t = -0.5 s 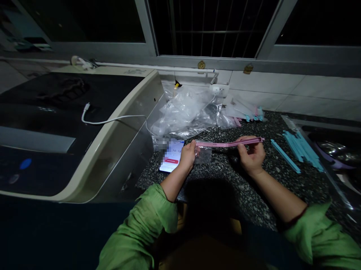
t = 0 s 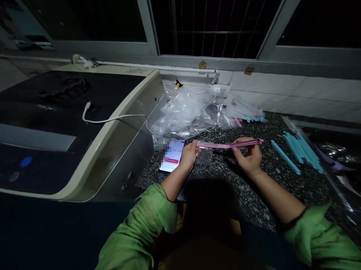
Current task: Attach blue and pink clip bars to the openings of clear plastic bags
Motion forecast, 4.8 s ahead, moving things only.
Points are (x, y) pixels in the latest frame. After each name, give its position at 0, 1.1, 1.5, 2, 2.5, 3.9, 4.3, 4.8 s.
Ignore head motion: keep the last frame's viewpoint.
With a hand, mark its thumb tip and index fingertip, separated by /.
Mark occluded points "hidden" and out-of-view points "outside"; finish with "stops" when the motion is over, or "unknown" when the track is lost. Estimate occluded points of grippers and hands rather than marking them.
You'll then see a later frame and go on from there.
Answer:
pink clip bar: (229, 146) (230, 147) (237, 142) (227, 149) (225, 150) (219, 147) (213, 147) (211, 147)
small clear plastic bag: (204, 154) (206, 154) (208, 149) (209, 152) (207, 154) (209, 154) (211, 156) (210, 158)
left hand: (197, 137)/(199, 148) (206, 145)/(203, 146) (208, 147)/(206, 145) (210, 147)/(206, 147) (208, 144)/(204, 151) (207, 144)/(203, 154) (211, 146)/(206, 156) (212, 149)/(211, 153)
right hand: (232, 147)/(237, 143) (225, 148)/(226, 148) (232, 141)/(232, 142) (222, 149)/(223, 149) (220, 151)/(221, 151) (228, 147)/(230, 148) (223, 150)/(224, 148) (219, 153)/(217, 150)

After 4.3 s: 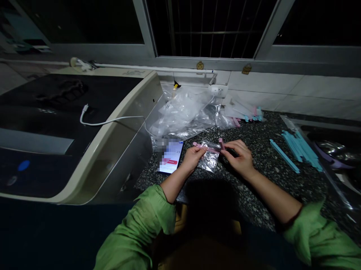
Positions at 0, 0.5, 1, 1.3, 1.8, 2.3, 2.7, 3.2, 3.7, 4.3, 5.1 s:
pink clip bar: (212, 147) (210, 148) (209, 149) (206, 149) (202, 146) (203, 148) (210, 150) (209, 149) (210, 145) (216, 139) (206, 140)
small clear plastic bag: (209, 157) (209, 158) (209, 160) (206, 160) (204, 157) (204, 159) (209, 158) (209, 157) (211, 152) (215, 148) (206, 149)
left hand: (209, 146)/(204, 156) (211, 149)/(210, 154) (212, 152)/(211, 155) (206, 151)/(205, 155) (201, 146)/(201, 152) (201, 144)/(201, 150) (205, 145)/(204, 151) (205, 146)/(203, 149) (207, 147)/(205, 151) (211, 151)/(209, 157) (199, 140)/(197, 143)
right hand: (221, 150)/(222, 148) (217, 153)/(215, 150) (216, 154)/(213, 151) (211, 152)/(209, 150) (206, 150)/(204, 148) (208, 152)/(206, 149) (214, 156)/(212, 151) (215, 154)/(216, 154) (218, 150)/(218, 151) (223, 145)/(223, 144) (214, 154)/(216, 156)

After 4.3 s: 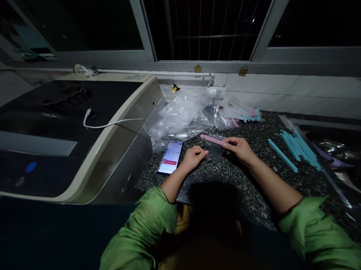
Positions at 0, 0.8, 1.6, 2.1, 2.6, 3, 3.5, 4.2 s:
pink clip bar: (213, 140) (204, 140) (209, 141) (243, 118) (251, 105) (251, 109) (249, 108) (247, 109)
small clear plastic bag: (213, 149) (204, 149) (209, 149) (236, 121) (243, 107) (244, 108) (241, 108) (240, 109)
left hand: (209, 151)/(207, 157) (197, 141)/(196, 144) (208, 143)/(204, 147) (233, 122)/(230, 126) (239, 110)/(240, 111) (239, 109)/(240, 112) (233, 110)/(236, 112) (183, 134)/(181, 131)
right hand: (221, 145)/(221, 144) (212, 155)/(215, 156) (221, 145)/(221, 142) (248, 126)/(247, 127) (253, 113)/(254, 114) (251, 113)/(252, 115) (249, 113)/(252, 115) (192, 120)/(190, 120)

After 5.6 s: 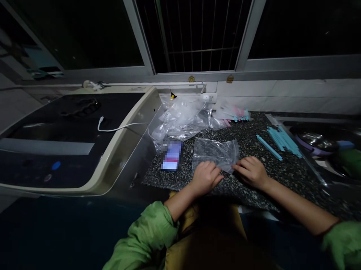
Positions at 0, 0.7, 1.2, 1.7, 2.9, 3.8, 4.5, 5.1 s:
large clear plastic bag: (215, 154) (217, 156) (222, 162) (222, 166) (223, 158) (219, 153) (224, 168) (219, 174)
left hand: (223, 176)/(218, 171) (194, 170)/(195, 170) (196, 180)/(196, 182) (196, 144)/(194, 142) (205, 145)/(200, 149) (202, 143)/(201, 148) (202, 146)/(205, 151) (206, 147)/(204, 148)
right hand: (236, 168)/(232, 167) (242, 166)/(239, 167) (256, 175)/(250, 174) (234, 141)/(239, 146) (237, 134)/(239, 137) (239, 147)/(241, 150) (232, 150)/(235, 152) (223, 154)/(227, 156)

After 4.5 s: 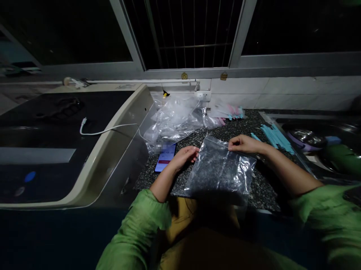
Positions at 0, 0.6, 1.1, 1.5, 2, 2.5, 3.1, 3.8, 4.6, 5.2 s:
large clear plastic bag: (220, 170) (215, 175) (213, 176) (215, 178) (214, 178) (213, 177) (210, 177) stops
left hand: (197, 148)/(200, 152) (201, 147)/(198, 149) (192, 146)/(191, 149) (197, 148)/(195, 150) (198, 151)/(198, 153) (198, 150)/(197, 152) (198, 151)/(198, 152) (199, 151)/(198, 153) (199, 150)/(197, 151) (198, 149)/(196, 151)
right hand: (228, 151)/(231, 151) (219, 154)/(222, 156) (212, 154)/(216, 155) (202, 154)/(205, 154) (201, 154)/(205, 154) (203, 153)/(206, 153) (205, 154)/(209, 155) (205, 154)/(209, 156) (209, 154)/(212, 155) (212, 154)/(215, 154)

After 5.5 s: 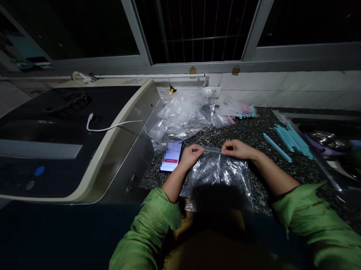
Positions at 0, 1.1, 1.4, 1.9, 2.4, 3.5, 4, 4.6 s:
large clear plastic bag: (218, 178) (219, 177) (221, 177) (223, 177) (238, 174) (220, 152) (227, 151) (232, 153)
left hand: (205, 149)/(203, 151) (201, 148)/(201, 149) (202, 147)/(201, 149) (202, 147)/(201, 149) (213, 161)/(211, 161) (197, 142)/(196, 144) (204, 147)/(199, 136) (204, 149)/(206, 147)
right hand: (220, 154)/(223, 154) (235, 151)/(238, 153) (235, 150)/(239, 153) (241, 147)/(244, 149) (237, 140)/(242, 142) (244, 150)/(248, 155) (251, 143)/(254, 147) (258, 140)/(260, 144)

